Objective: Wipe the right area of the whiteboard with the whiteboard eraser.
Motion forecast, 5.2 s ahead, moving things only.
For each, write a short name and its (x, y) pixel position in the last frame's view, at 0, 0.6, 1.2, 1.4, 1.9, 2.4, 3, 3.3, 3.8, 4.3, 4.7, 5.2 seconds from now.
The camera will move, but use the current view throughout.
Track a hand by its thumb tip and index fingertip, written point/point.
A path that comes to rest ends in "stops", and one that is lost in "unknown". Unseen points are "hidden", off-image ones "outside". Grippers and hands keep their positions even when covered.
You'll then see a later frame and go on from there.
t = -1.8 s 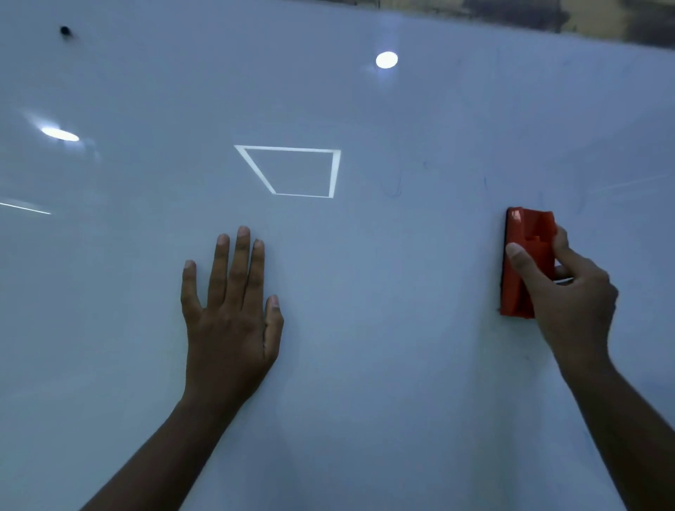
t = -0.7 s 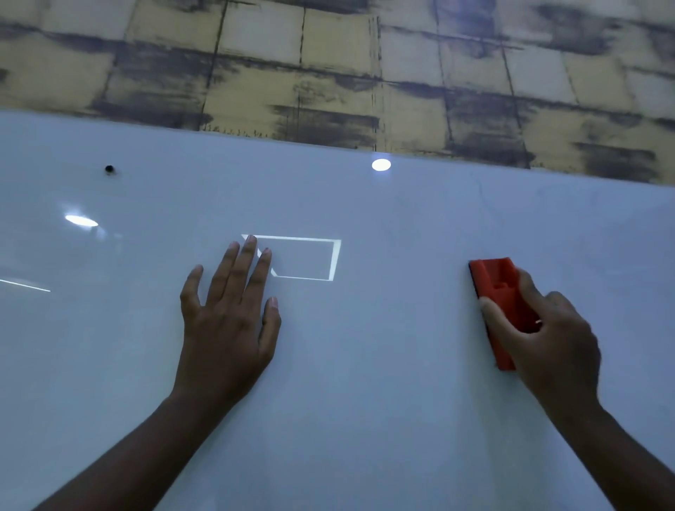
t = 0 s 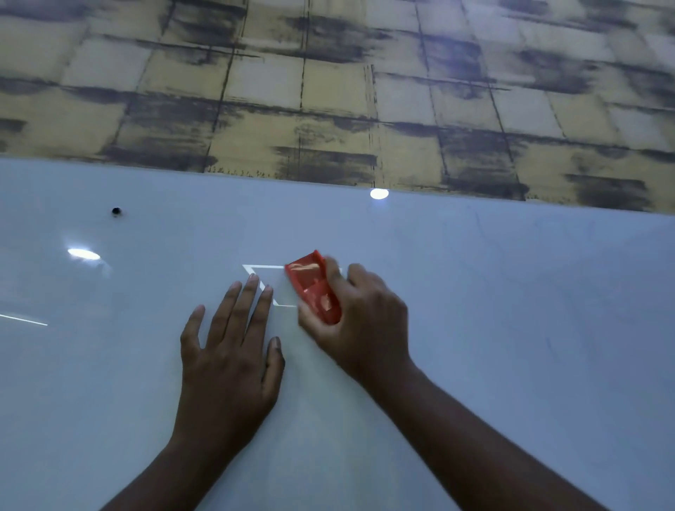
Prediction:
red whiteboard eraser: (319, 295) (451, 239) (308, 216) (426, 211) (481, 230) (440, 245) (482, 276) (440, 313) (570, 339) (477, 415) (618, 426) outside
left hand: (267, 340)/(256, 290) (265, 265)/(253, 220) (264, 265)/(251, 221) (264, 265)/(252, 222) (279, 268)/(268, 230) (382, 296)/(364, 253) (381, 302)/(364, 256) (375, 313)/(362, 266) (371, 334)/(359, 287) (393, 376)/(369, 323) (408, 421)/(383, 367) (415, 472)/(391, 412)
right hand: (311, 296)/(337, 251) (429, 219)/(462, 206) (298, 207)/(328, 179) (425, 197)/(454, 187) (471, 217)/(502, 199) (439, 241)/(461, 204) (463, 284)/(487, 246) (431, 319)/(448, 271) (550, 329)/(586, 300) (471, 430)/(478, 366) (603, 427)/(624, 377) outside

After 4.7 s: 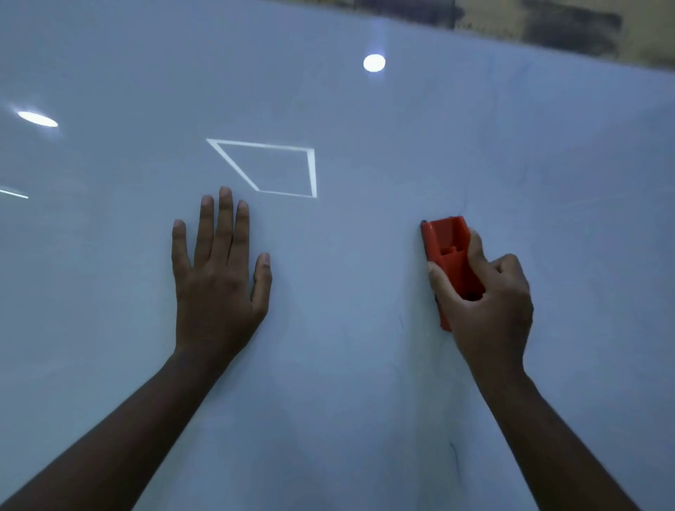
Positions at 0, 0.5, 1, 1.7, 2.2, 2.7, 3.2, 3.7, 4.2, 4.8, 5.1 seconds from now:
red whiteboard eraser: (451, 268) (322, 382) (462, 380) (432, 438) outside outside outside outside outside outside outside
left hand: (253, 253)/(229, 202) (254, 293)/(231, 242) (252, 334)/(229, 287) (250, 400)/(228, 355) (252, 448)/(228, 404) (255, 480)/(231, 434) (256, 497)/(233, 451) outside outside outside outside
right hand: (436, 268)/(476, 227) (322, 398)/(335, 335) (443, 383)/(484, 346) (421, 461)/(456, 412) outside outside outside outside outside outside outside

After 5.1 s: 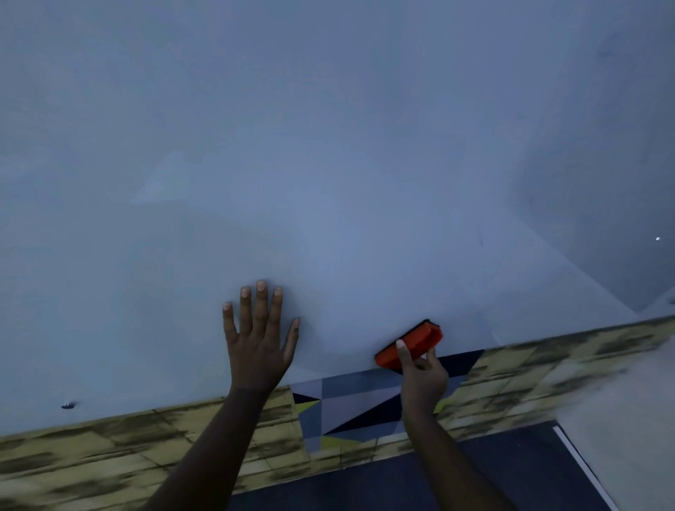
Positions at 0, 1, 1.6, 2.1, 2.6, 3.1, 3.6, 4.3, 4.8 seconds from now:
red whiteboard eraser: (408, 346) (327, 346) (393, 330) (318, 378) (336, 323) (450, 321) (473, 354) (459, 301) (556, 258)
left hand: (291, 318)/(267, 287) (228, 367)/(221, 329) (223, 381)/(212, 335) (201, 389)/(193, 340) (250, 354)/(243, 316) (377, 316)/(377, 282) (398, 308)/(384, 271) (408, 308)/(395, 271) (402, 223)/(391, 187)
right hand: (401, 343)/(405, 348) (334, 364)/(337, 334) (388, 329)/(386, 350) (312, 378)/(316, 388) (330, 326)/(355, 316) (450, 317)/(450, 334) (470, 352)/(472, 370) (452, 307)/(471, 292) (552, 264)/(575, 257)

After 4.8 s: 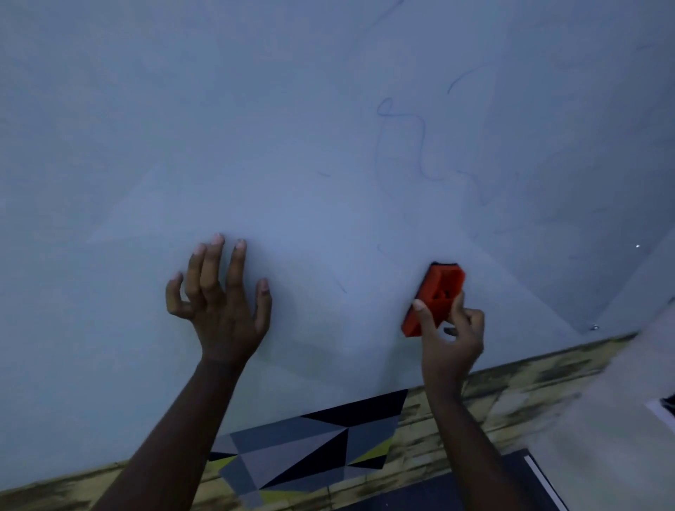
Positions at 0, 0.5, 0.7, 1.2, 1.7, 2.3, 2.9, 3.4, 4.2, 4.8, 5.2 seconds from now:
red whiteboard eraser: (435, 298) (426, 284) (339, 282) (451, 206) (290, 252) (518, 137) (269, 152) (521, 34) outside outside outside
left hand: (250, 277)/(224, 243) (254, 280)/(227, 245) (255, 279)/(228, 245) (251, 278)/(227, 244) (187, 188)/(130, 131) (193, 194)/(139, 138) (154, 111)/(87, 30) (118, 50)/outside (126, 58)/outside outside outside
right hand: (426, 306)/(455, 296) (417, 281)/(433, 280) (324, 297)/(358, 261) (429, 214)/(480, 189) (276, 279)/(299, 224) (509, 126)/(565, 95) (250, 183)/(283, 113) (511, 4)/outside outside outside outside

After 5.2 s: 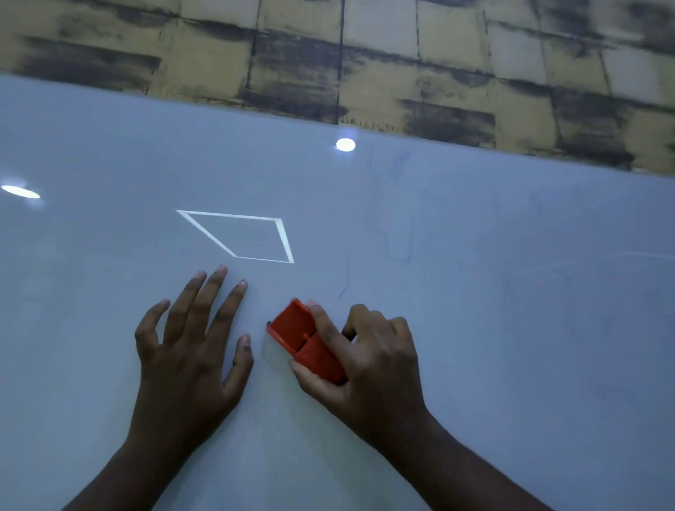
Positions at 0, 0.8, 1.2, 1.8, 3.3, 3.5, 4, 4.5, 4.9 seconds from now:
red whiteboard eraser: (310, 343) (328, 261) (392, 219) (370, 183) (324, 189) (406, 179) (562, 215) (494, 218) (474, 248)
left hand: (237, 338)/(230, 286) (245, 238)/(241, 193) (243, 238)/(243, 191) (245, 239)/(243, 192) (269, 229)/(263, 174) (323, 240)/(319, 191) (397, 266)/(388, 220) (407, 271)/(396, 224) (407, 275)/(395, 227)
right hand: (307, 350)/(324, 296) (317, 271)/(342, 228) (386, 225)/(416, 188) (344, 172)/(380, 145) (317, 193)/(342, 149) (398, 177)/(427, 141) (558, 200)/(592, 188) (485, 213)/(514, 187) (468, 254)/(490, 212)

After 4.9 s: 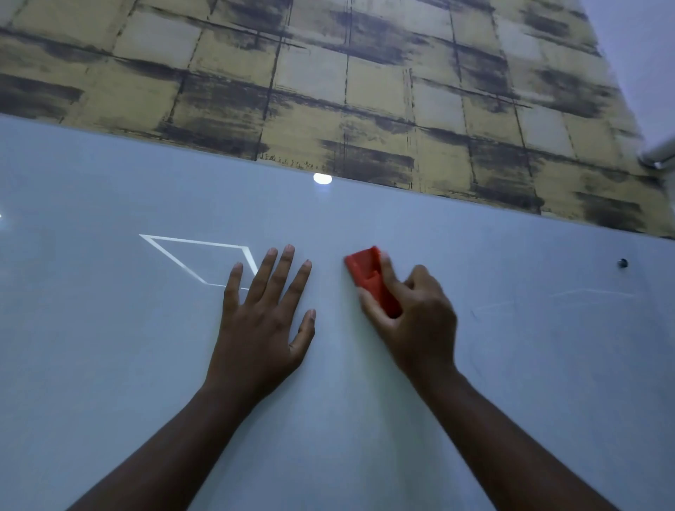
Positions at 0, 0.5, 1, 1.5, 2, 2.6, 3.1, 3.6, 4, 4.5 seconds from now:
red whiteboard eraser: (374, 284) (479, 337) (366, 462) (551, 436) outside outside outside outside outside outside
left hand: (305, 309)/(299, 260) (298, 329)/(289, 278) (301, 373)/(284, 317) (305, 411)/(287, 357) (314, 460)/(294, 404) outside/(296, 468) outside/(299, 488) outside outside outside
right hand: (366, 290)/(390, 249) (465, 328)/(496, 307) (360, 494)/(363, 423) (531, 438)/(559, 396) outside outside/(603, 504) outside outside outside outside

